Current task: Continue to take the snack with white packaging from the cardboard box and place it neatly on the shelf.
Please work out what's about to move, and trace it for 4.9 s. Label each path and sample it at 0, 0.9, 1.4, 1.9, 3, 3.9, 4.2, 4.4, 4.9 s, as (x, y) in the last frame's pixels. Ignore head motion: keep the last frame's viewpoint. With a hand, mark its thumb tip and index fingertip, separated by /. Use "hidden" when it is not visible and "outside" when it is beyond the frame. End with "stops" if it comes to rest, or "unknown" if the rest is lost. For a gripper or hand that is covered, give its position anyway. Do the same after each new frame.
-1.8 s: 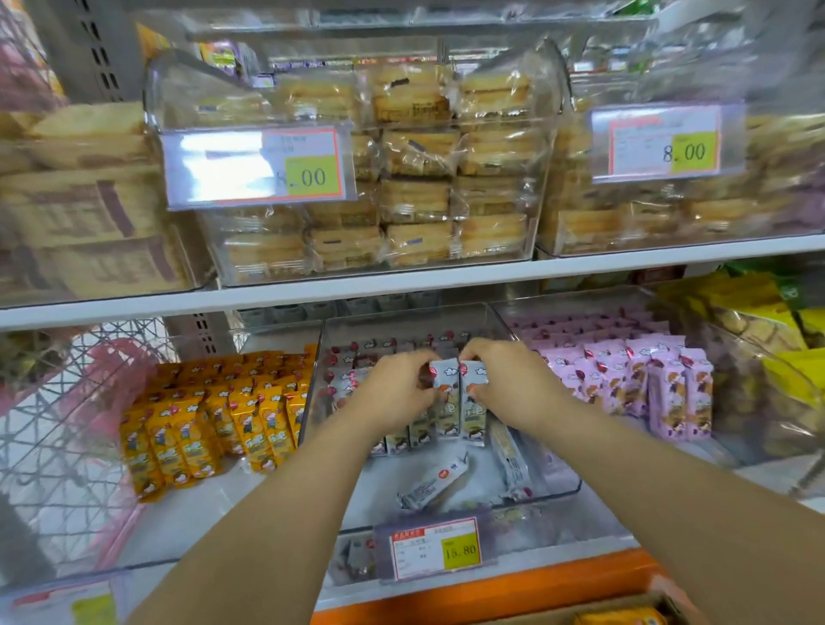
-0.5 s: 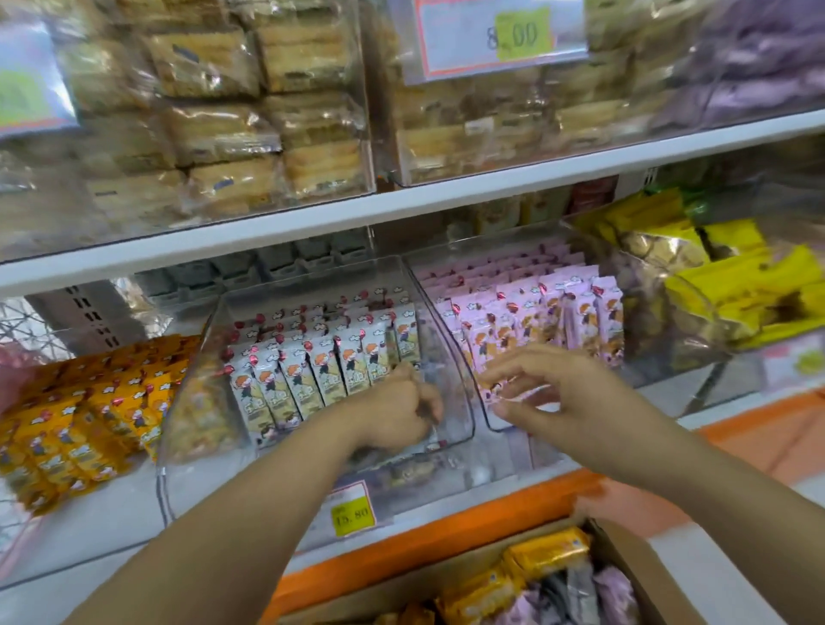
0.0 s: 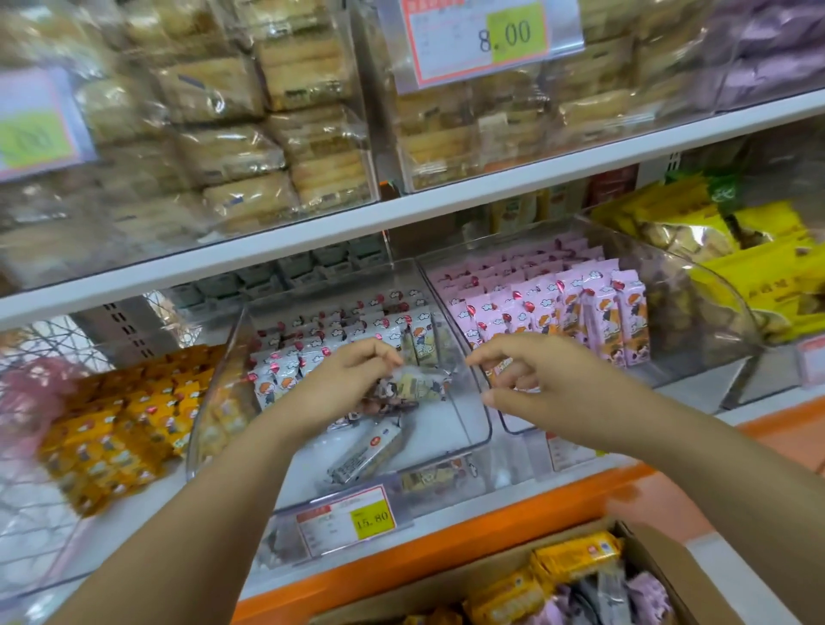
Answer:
white snack pack: (407, 388) (439, 353) (430, 358) (421, 361) stops
white snack pack: (365, 451) (365, 451) (365, 451) (365, 451) (404, 390) (407, 356) (399, 358) (401, 356) (402, 363)
left hand: (394, 363)/(405, 371) (453, 378)/(437, 350) (438, 347)/(421, 313) (411, 383)/(400, 373) (392, 416)/(395, 363) (389, 362)/(389, 321) (376, 363)/(376, 327) (378, 363)/(376, 332) (401, 398)/(399, 374)
right hand: (473, 391)/(450, 357) (450, 374)/(436, 325) (452, 374)/(437, 339) (452, 371)/(437, 339) (421, 409)/(398, 371) (399, 340)/(383, 314) (391, 344)/(375, 325) (395, 335)/(379, 315) (401, 330)/(400, 310)

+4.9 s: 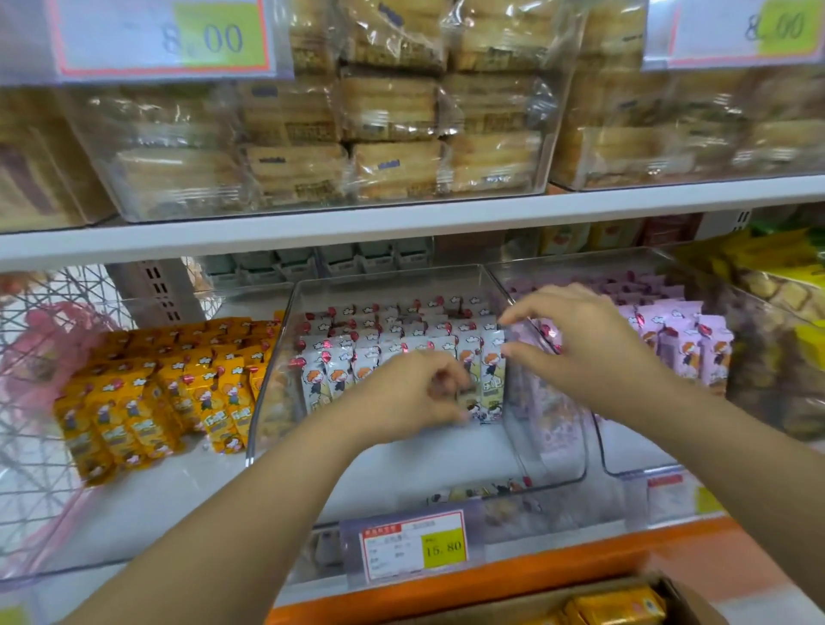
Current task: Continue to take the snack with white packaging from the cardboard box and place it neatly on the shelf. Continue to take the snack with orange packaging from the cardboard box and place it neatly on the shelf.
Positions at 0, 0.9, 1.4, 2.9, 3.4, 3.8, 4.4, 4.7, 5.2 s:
white snack pack: (491, 376) (509, 383) (515, 397) (463, 398) (501, 394) stops
white snack pack: (469, 374) (469, 374) (469, 374) (411, 353) (467, 395) stops
left hand: (473, 415)/(471, 388) (511, 384)/(481, 374) (441, 372)/(449, 366) (439, 379)/(434, 349) (474, 382)/(465, 342) (472, 380)/(464, 337) outside outside outside
right hand: (495, 342)/(492, 319) (554, 414)/(547, 368) (497, 391)/(484, 365) (456, 388)/(447, 343) (546, 392)/(530, 357) (565, 397)/(551, 372) outside/(586, 603) outside/(592, 582) outside

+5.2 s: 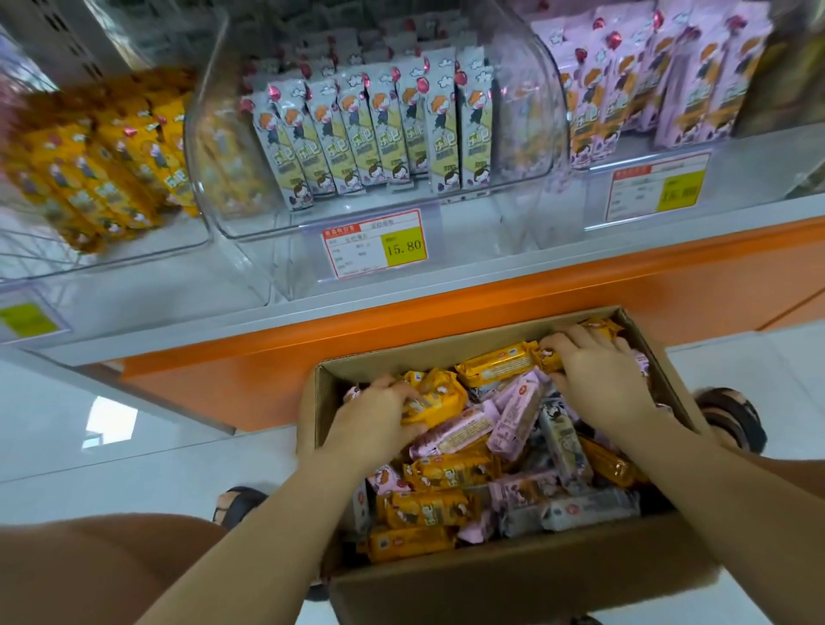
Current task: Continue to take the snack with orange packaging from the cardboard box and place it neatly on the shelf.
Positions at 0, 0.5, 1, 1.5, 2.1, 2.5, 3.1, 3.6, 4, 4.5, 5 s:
bunch of orange snack packs: (434, 401) (444, 402) (459, 417) (415, 437) (386, 422) (412, 395) (426, 391) (419, 398) (417, 397) (426, 389) outside
left hand: (426, 422)/(418, 385) (438, 421)/(431, 393) (449, 451)/(448, 405) (407, 486)/(406, 424) (386, 449)/(377, 402) (398, 403)/(379, 367) (418, 407)/(396, 385) (415, 409)/(398, 373) (403, 408)/(390, 371) (419, 420)/(402, 348) unknown
right hand: (565, 393)/(554, 358) (575, 398)/(557, 360) (504, 435)/(478, 412) (454, 508)/(421, 456) (432, 502)/(422, 425) (469, 432)/(475, 391) (440, 415)/(464, 373) (440, 416)/(451, 383) (422, 415)/(435, 388) (441, 417)/(448, 373) (123, 403)/(20, 200)

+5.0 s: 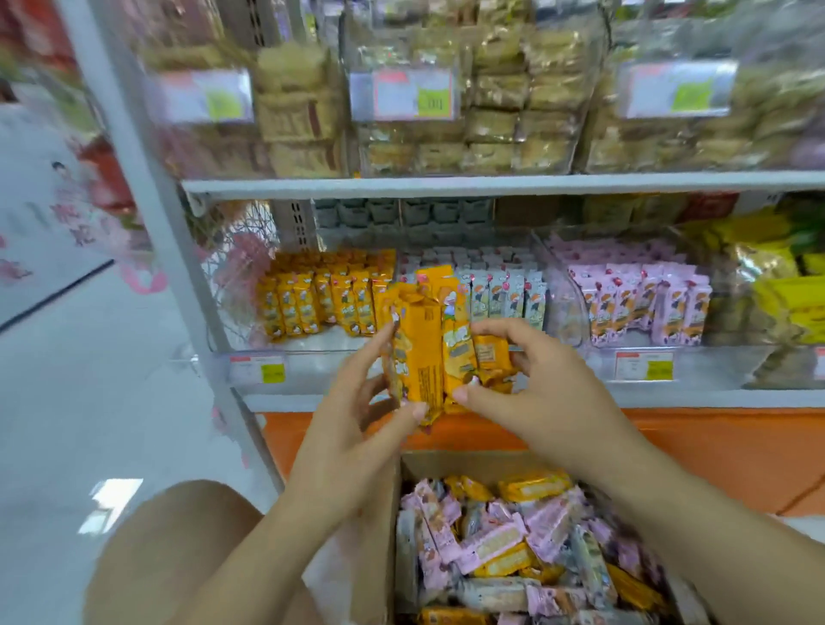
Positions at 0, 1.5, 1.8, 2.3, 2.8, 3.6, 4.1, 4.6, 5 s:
orange snack pack: hidden (342, 343) (351, 343) (326, 313) (318, 303) (310, 303) (308, 306) hidden hidden
orange snack pack: hidden (322, 317) (322, 317) (322, 317) (322, 317) (322, 317) (321, 320) (327, 286) (307, 274)
left hand: (426, 404)/(402, 315) (333, 356)/(350, 336) (332, 357)/(352, 337) (317, 315)/(323, 315) (318, 292)/(309, 274) (305, 291)/(312, 267) (303, 292)/(312, 275) (342, 320)/(355, 296) (327, 285)/(340, 275)
right hand: (449, 387)/(462, 333) (332, 316)/(342, 325) (348, 349)/(344, 336) (328, 326)/(334, 305) (336, 267)/(335, 252) (362, 277)/(354, 271) (320, 344)/(322, 332) (345, 291)/(316, 278) (330, 255)/(322, 247)

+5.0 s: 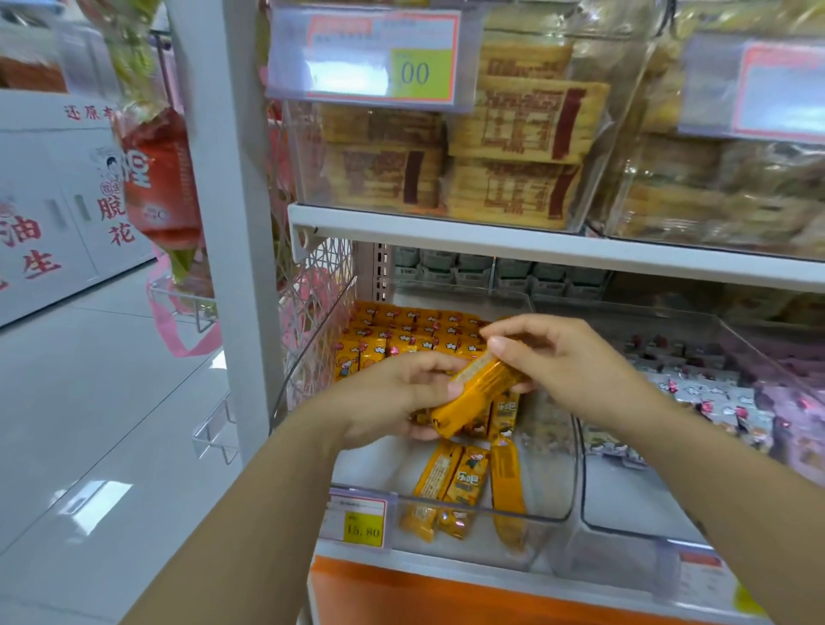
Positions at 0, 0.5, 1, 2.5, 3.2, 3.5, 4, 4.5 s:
orange snack pack: (474, 392) (467, 355) (461, 378) (449, 388) (437, 383) (440, 375) (437, 393) (472, 388)
left hand: (462, 386)/(477, 369) (442, 372)/(450, 351) (401, 358)/(407, 320) (407, 373)/(416, 347) (404, 375)/(407, 351) (407, 369)/(409, 346) (410, 372)/(417, 332) (460, 442)/(460, 425)
right hand: (484, 346)/(473, 331) (484, 344)/(482, 321) (450, 372)/(452, 326) (443, 372)/(434, 339) (436, 361)/(444, 335) (437, 358)/(439, 327) (444, 375)/(439, 343) (516, 396)/(510, 377)

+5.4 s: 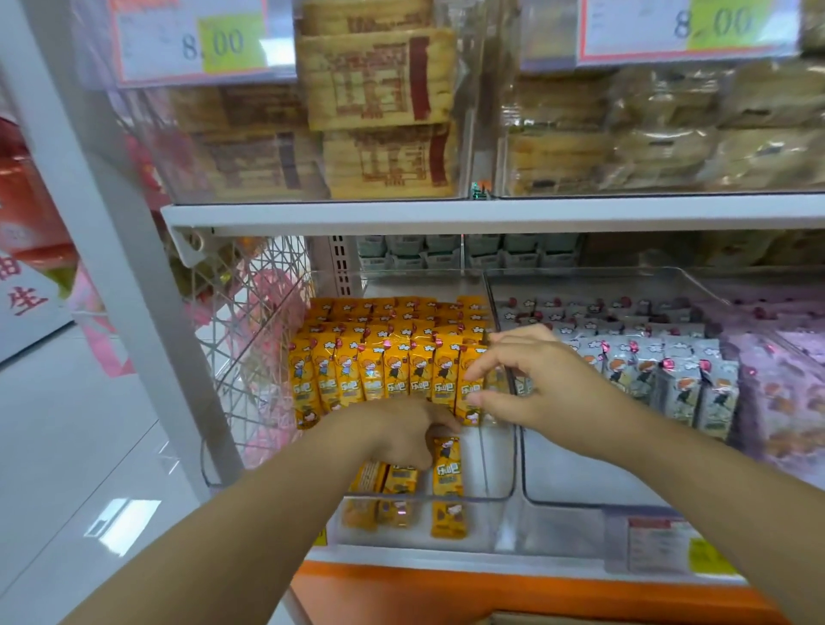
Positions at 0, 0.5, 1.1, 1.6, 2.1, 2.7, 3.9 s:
orange snack pack: (365, 492) (368, 477) (344, 440) (351, 462) (395, 479) (408, 483) (418, 415)
orange snack pack: (400, 492) (400, 492) (400, 492) (400, 492) (400, 492) (439, 488) (446, 407)
orange snack pack: (447, 483) (448, 487) (448, 487) (448, 487) (456, 486) (471, 485) (475, 408)
left hand: (424, 458)/(459, 425) (383, 459)/(401, 421) (324, 426)/(348, 413) (317, 469)/(290, 462) (452, 439)/(439, 410) (466, 458)/(470, 433) (456, 386)/(454, 322)
right hand: (462, 401)/(459, 386) (460, 401)/(457, 388) (459, 400)/(455, 387) (460, 397)/(456, 386) (460, 400)/(452, 387) (460, 398)/(452, 381) (462, 392)/(465, 357)

